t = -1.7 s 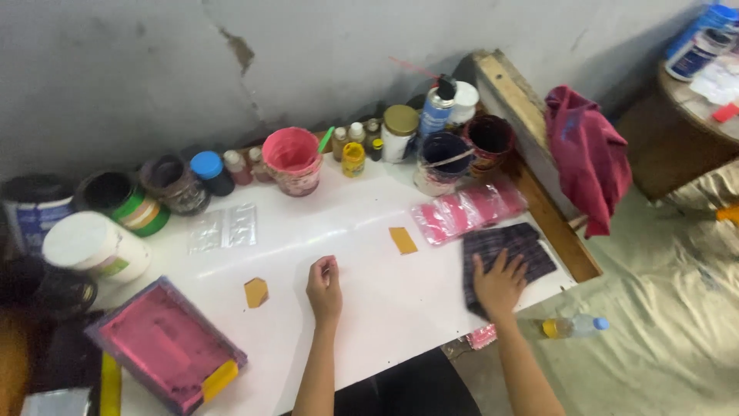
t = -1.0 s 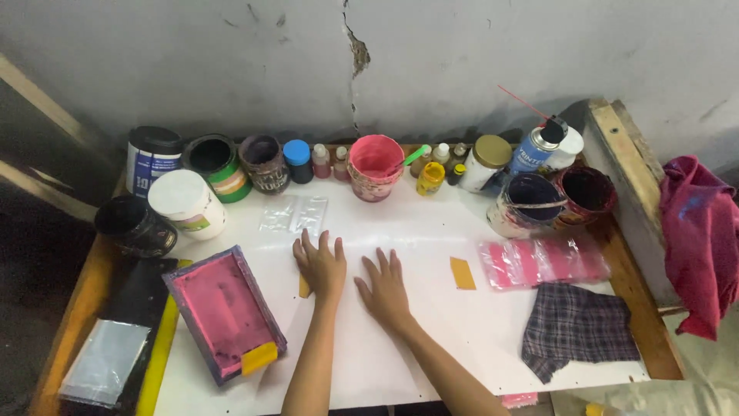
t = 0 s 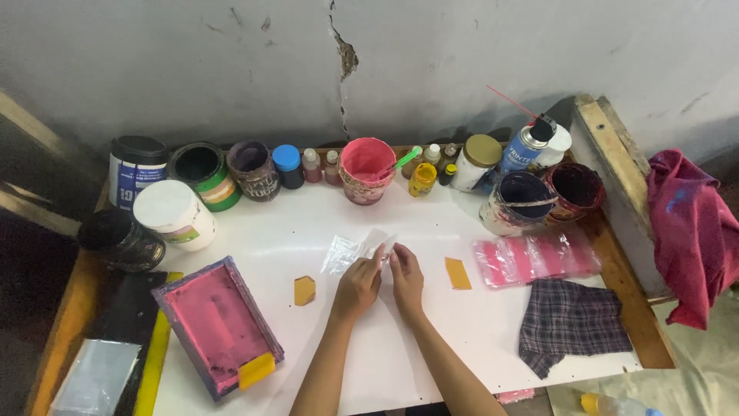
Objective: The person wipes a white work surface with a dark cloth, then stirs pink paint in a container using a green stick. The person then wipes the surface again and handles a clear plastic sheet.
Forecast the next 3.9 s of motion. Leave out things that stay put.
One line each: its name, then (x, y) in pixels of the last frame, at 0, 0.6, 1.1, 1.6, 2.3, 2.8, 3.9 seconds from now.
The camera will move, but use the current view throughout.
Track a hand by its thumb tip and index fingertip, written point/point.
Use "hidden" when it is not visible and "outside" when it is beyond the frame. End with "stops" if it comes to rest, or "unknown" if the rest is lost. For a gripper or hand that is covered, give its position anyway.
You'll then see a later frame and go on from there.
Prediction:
long clear plastic sheet: (367, 248) (412, 284) (406, 281) (390, 269) (385, 273) (382, 270) (374, 284)
crinkled clear plastic sheet: (344, 254) (358, 261) (359, 264) (348, 258) (280, 213) (306, 247) (306, 247)
left hand: (380, 266)/(386, 245) (389, 274)/(394, 251) (382, 271)/(385, 271) (323, 255)/(320, 242) (271, 216)/(256, 214) (311, 237)/(287, 227) (332, 225)/(311, 217)
right hand: (395, 252)/(397, 245) (445, 267)/(441, 267) (432, 279)/(443, 264) (443, 281)/(444, 265) (444, 283)/(445, 268) (443, 280)/(444, 267) (422, 291)/(434, 277)

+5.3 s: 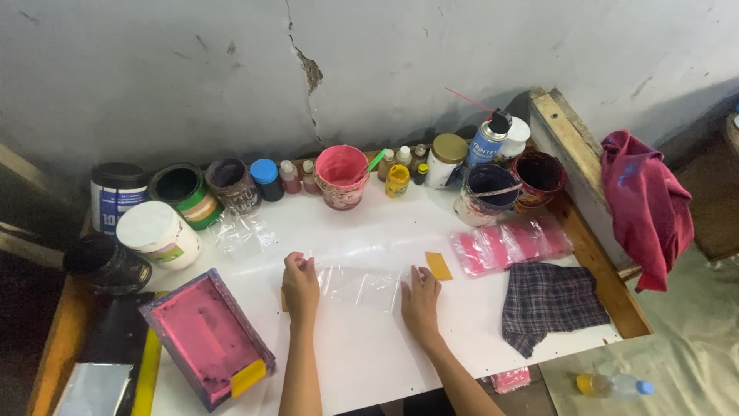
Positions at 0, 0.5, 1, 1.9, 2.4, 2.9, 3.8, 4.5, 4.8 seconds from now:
dark plaid cloth: (551, 302) (551, 302) (551, 302) (551, 302) (551, 302) (555, 299) (408, 325) (417, 325) (396, 317)
long clear plastic sheet: (359, 287) (358, 277) (365, 259) stops
left hand: (309, 261)/(301, 258) (302, 266)/(302, 264) (303, 266)/(306, 265) (331, 276)/(324, 263) (329, 274)/(322, 261) (328, 274)/(322, 259) (344, 277)/(345, 264) stops
right hand: (406, 284)/(413, 270) (408, 279)/(408, 276) (430, 250)/(422, 249) (424, 272)/(423, 260) (425, 272)/(426, 258) (508, 303)/(546, 307) (380, 295)/(388, 299) (393, 294)/(385, 287) (363, 298)/(356, 289)

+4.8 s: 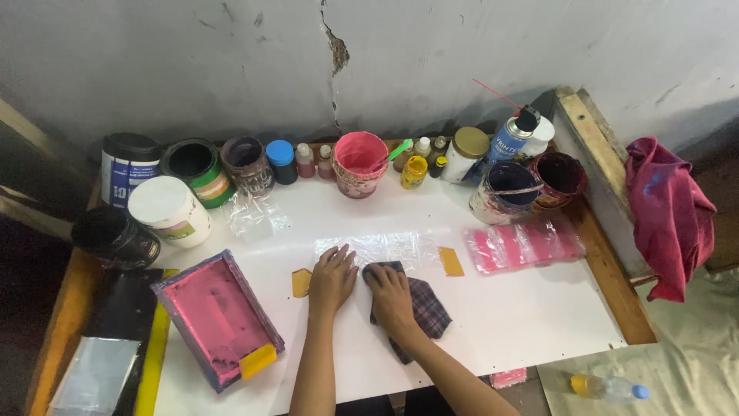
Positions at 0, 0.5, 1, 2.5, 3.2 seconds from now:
dark plaid cloth: (408, 310) (404, 313) (445, 316) (464, 314) (537, 319)
right hand: (374, 288)/(367, 278) (372, 290)/(364, 278) (428, 279)/(424, 266) (432, 286)/(438, 268) (538, 286)/(554, 284)

